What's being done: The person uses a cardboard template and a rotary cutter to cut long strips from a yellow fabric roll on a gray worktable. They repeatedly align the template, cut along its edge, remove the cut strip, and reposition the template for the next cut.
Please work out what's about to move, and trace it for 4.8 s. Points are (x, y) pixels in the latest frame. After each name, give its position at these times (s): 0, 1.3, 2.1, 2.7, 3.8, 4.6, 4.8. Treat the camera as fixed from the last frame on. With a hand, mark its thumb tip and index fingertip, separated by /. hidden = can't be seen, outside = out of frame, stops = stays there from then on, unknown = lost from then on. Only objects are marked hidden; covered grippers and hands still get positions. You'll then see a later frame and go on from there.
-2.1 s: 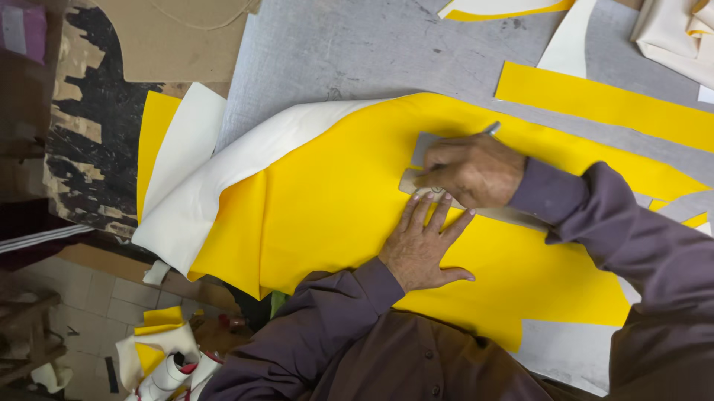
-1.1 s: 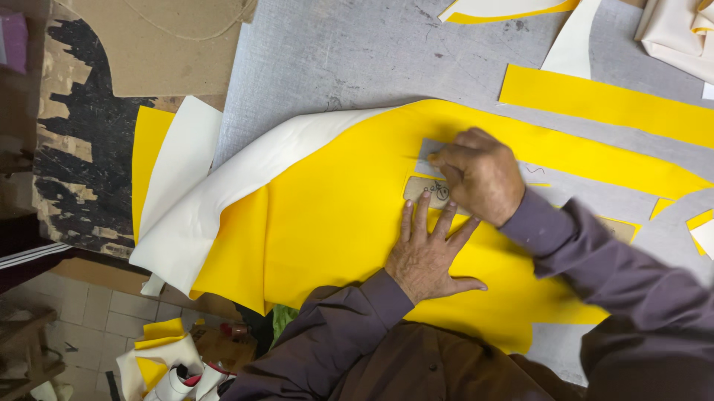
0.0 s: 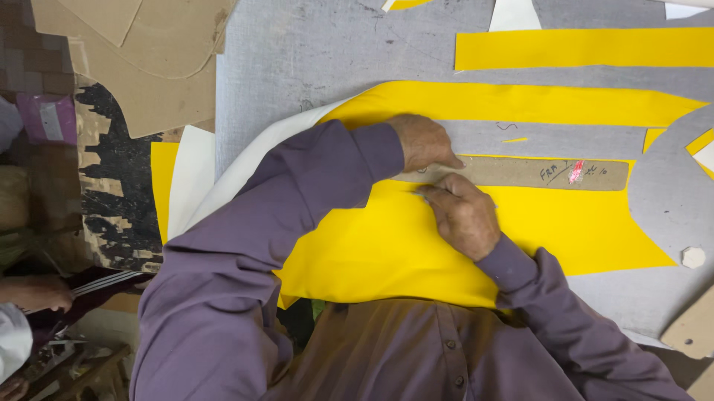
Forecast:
long cardboard template: (511, 172) (487, 175) (484, 174) (480, 175) (496, 235) stops
blue utility knife: hidden (667, 203) (633, 195) (623, 204) (691, 216) stops
yellow fabric strip: hidden hidden hidden hidden (476, 182) (560, 155) (573, 96)
left hand: (437, 163)/(458, 166) (414, 154)/(457, 164) (584, 184)/(600, 172) (569, 187)/(595, 173) (407, 215)/(398, 177) (441, 197)/(442, 189) (452, 95)/(450, 94)
right hand: (430, 201)/(423, 189) (585, 202)/(579, 192) (622, 188)/(632, 176) (620, 214)/(623, 196) (571, 183)/(590, 170) (677, 152)/(683, 143) (698, 87)/(713, 75)

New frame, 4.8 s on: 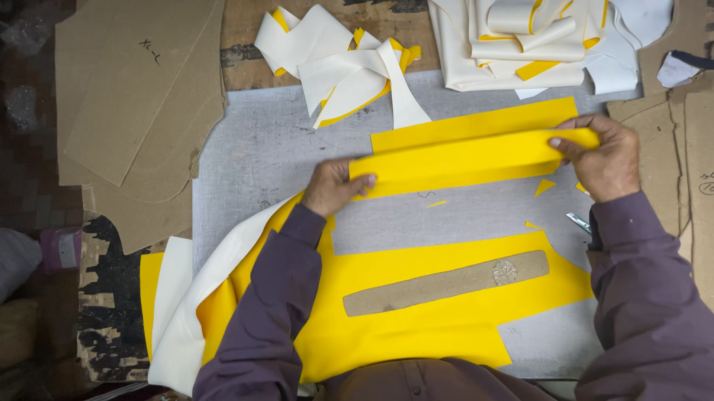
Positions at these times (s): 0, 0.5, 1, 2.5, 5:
long cardboard template: (447, 284) (447, 284) (444, 289) (437, 264) (446, 263)
blue utility knife: (580, 224) (580, 224) (580, 224) (580, 224) (566, 229)
yellow fabric strip: (471, 160) (469, 124) stops
left hand: (373, 177)/(373, 176) (338, 275)/(335, 256) (355, 320)/(357, 290) (349, 288)/(350, 274) (435, 346)/(410, 279)
right hand: (550, 139)/(556, 129) (520, 256)/(521, 240) (537, 288)/(563, 249) (536, 268)/(575, 239) (555, 250)/(551, 239)

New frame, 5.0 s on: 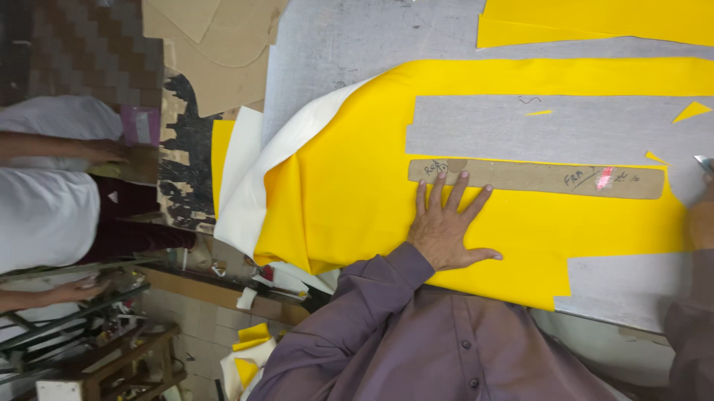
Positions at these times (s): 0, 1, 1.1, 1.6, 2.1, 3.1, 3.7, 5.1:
long cardboard template: (535, 178) (512, 172) (512, 172) (511, 171) (508, 170) (531, 176) (528, 177) (495, 173)
blue utility knife: (705, 165) (431, 96) (431, 94) (424, 98) (423, 101) (451, 195) (483, 189) (677, 191)
left hand: (499, 260)/(488, 188) (496, 255)/(483, 183) (497, 255)/(483, 183) (496, 253)/(484, 182) (495, 252)/(483, 181) (451, 167)/(482, 170) (485, 170)/(488, 169) (603, 192)/(649, 175)
right hand: (678, 188)/(679, 173) (419, 159)/(409, 165) (418, 159)/(409, 165) (419, 160)/(411, 163) (422, 158)/(415, 159) (464, 203)/(450, 195) (434, 192)/(421, 178) (674, 184)/(685, 168)

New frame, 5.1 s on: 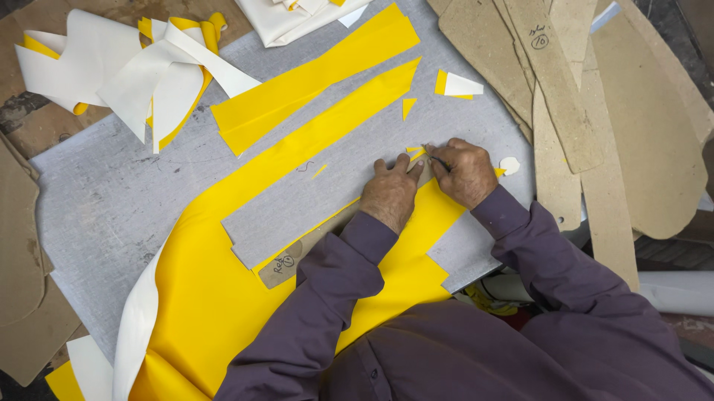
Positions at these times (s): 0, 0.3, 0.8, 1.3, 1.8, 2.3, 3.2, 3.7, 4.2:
long cardboard template: (329, 228) (331, 230) (354, 216) (373, 249) (373, 249) (373, 249) (378, 234) (383, 227) (381, 229)
blue utility knife: (440, 163) (444, 170) (462, 167) (416, 162) (424, 32) (467, 143) (494, 189) (498, 165) (470, 212)
yellow fabric strip: hidden hidden hidden (346, 225) (308, 97) (291, 103) stops
left hand: (404, 192)/(419, 161) (403, 191)/(418, 161) (346, 242)/(335, 205) (306, 263)/(279, 232) (232, 152)/(228, 150) (295, 300)/(277, 263) (308, 305)/(298, 290) (301, 301)/(289, 282) (302, 301)/(292, 282)
right hand: (433, 161)/(430, 147) (448, 178)/(442, 165) (472, 168)/(461, 157) (405, 178)/(404, 158) (391, 47)/(398, 38) (455, 159)/(446, 136) (479, 191)/(474, 175) (482, 172)/(492, 165) (451, 209)/(456, 179)

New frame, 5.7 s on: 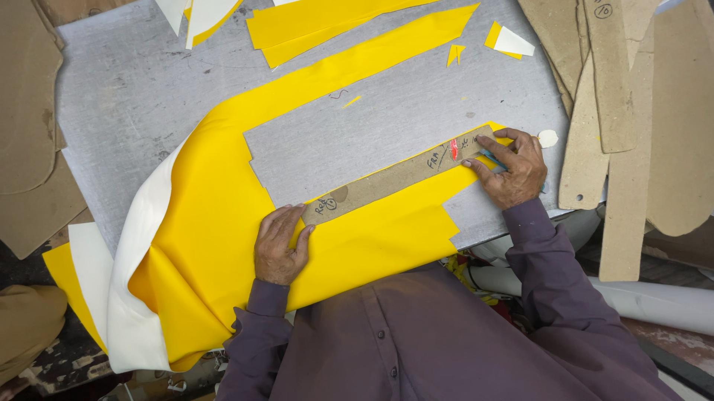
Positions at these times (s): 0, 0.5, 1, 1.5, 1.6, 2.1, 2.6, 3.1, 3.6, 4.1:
blue utility knife: (491, 159) (495, 156) (511, 159) (296, 243) (296, 243) (293, 237) (309, 263) (312, 225) (389, 198) (557, 129)
left hand: (309, 226)/(304, 208) (376, 251)/(351, 212) (306, 203)/(329, 195) (314, 205)/(341, 191) (314, 205)/(342, 191) (316, 203)/(342, 192) (316, 205)/(341, 195) (316, 199)/(353, 184) (316, 202)/(344, 188) (316, 200)/(350, 185)
right hand: (467, 165)/(483, 139) (474, 164)/(484, 142) (484, 177)/(498, 162) (291, 240)/(288, 218) (290, 237)/(287, 216) (289, 236)/(286, 215) (304, 260)/(302, 239) (328, 232)/(310, 222) (351, 224)/(333, 214) (508, 153)/(488, 147)

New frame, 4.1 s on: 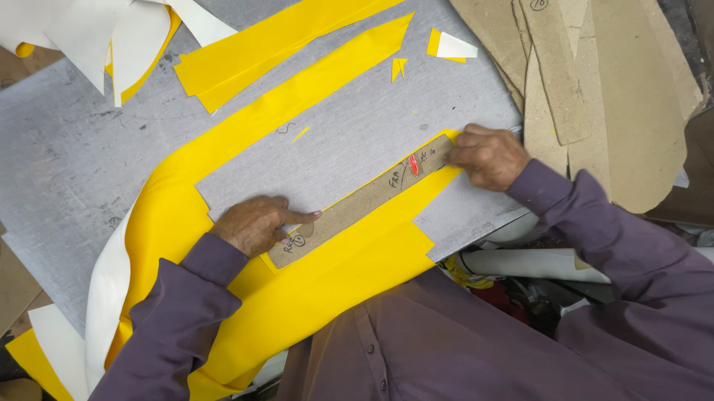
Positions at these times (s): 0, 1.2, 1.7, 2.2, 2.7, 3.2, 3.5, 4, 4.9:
long cardboard template: (363, 202) (350, 203) (362, 199) (365, 171) (363, 166) (323, 83) (270, 21) stops
blue utility knife: (511, 131) (473, 170) (438, 138) (454, 101) (442, 91) (438, 32) outside (418, 5) (429, 194)
large yellow fabric sheet with white backing: (268, 301) (268, 301) (268, 301) (268, 301) (268, 301) (268, 301) (268, 301) (229, 267) (244, 270)
yellow fabric strip: hidden hidden (366, 209) (370, 179) (368, 173) (330, 97) (278, 37) stops
left hand: (285, 240)/(317, 220) (410, 178)/(429, 151) (286, 263)/(267, 233) (280, 251)/(278, 245) (278, 250)/(272, 244) (196, 168)/(188, 160) (137, 96)/(98, 74) (149, 195)/(141, 199) (127, 271)/(108, 283)
right hand: (468, 161)/(448, 158) (474, 172)/(469, 157) (436, 170)/(432, 133) (430, 125)/(430, 114) (420, 113)/(421, 101) (404, 41)/(413, 23) outside (396, 28)/(403, 23) (409, 201)/(415, 191)

